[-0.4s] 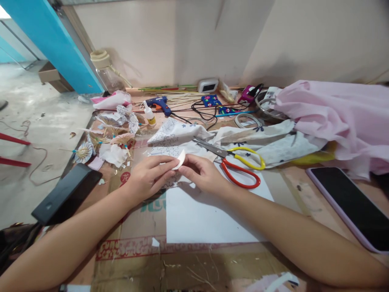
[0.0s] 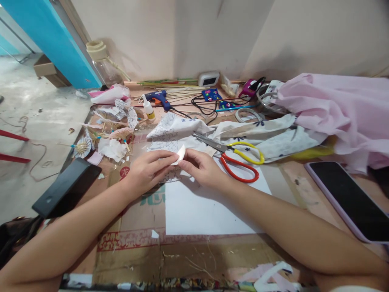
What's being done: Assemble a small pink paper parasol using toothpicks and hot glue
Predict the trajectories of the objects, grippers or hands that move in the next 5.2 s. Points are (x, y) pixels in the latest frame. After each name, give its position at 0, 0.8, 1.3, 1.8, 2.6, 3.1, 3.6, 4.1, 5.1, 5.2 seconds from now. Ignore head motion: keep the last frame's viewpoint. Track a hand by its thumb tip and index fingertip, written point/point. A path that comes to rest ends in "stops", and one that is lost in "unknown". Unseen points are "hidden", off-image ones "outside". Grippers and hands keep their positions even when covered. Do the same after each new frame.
small white paper circle: (180, 155) (180, 156) (171, 165) (168, 168) stops
left hand: (171, 167)/(179, 159) (172, 168)/(179, 160) (161, 159)/(167, 153) (166, 174)/(157, 174) (155, 161)/(157, 159) (164, 172)/(167, 166) (159, 162)/(160, 152) (159, 162)/(161, 155) (161, 169)/(164, 172) (162, 171)/(165, 175)
right hand: (177, 162)/(178, 166) (179, 164)/(177, 166) (182, 166)/(189, 170) (178, 165)/(176, 165) (174, 176)/(172, 179) stops

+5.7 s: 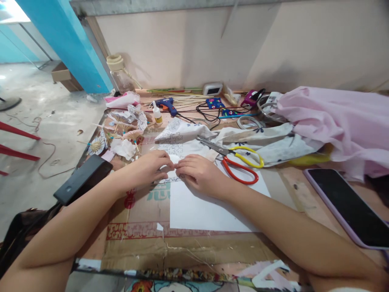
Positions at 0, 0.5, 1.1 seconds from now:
left hand: (168, 174)/(173, 171) (177, 187)/(174, 180) (169, 180)/(173, 180)
right hand: (182, 173)/(177, 179) (189, 171)/(183, 175) (234, 164)/(227, 151)

